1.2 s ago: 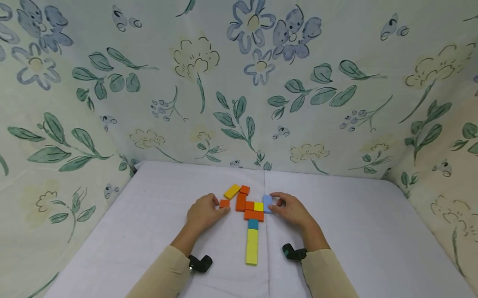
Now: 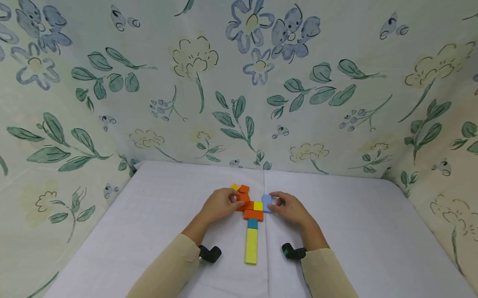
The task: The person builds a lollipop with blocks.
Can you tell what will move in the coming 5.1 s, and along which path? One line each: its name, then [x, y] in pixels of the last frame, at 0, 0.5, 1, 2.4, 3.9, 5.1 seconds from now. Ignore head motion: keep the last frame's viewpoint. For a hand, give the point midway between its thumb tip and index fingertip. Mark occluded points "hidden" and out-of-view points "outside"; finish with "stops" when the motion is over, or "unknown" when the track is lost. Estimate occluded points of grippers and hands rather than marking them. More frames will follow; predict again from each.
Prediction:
small orange square block: [243, 198] [257, 196] stops
small orange square block: [244, 189] hidden hidden [242, 183] [250, 197] [250, 197]
left hand: [245, 201] [258, 197] [258, 197] [243, 187] [251, 197] [230, 196]

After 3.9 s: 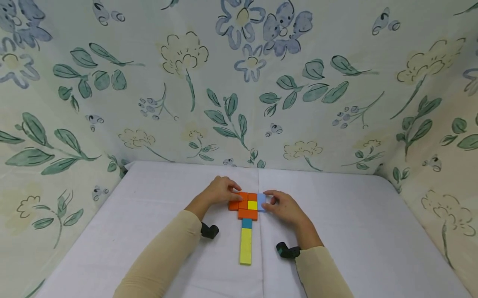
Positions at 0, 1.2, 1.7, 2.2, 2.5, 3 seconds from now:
golden yellow rectangular block: hidden [224, 189] [224, 188] [237, 182] [248, 187] [249, 189]
left hand: [245, 196] [224, 196] [222, 194] [235, 186] [246, 186] [246, 188]

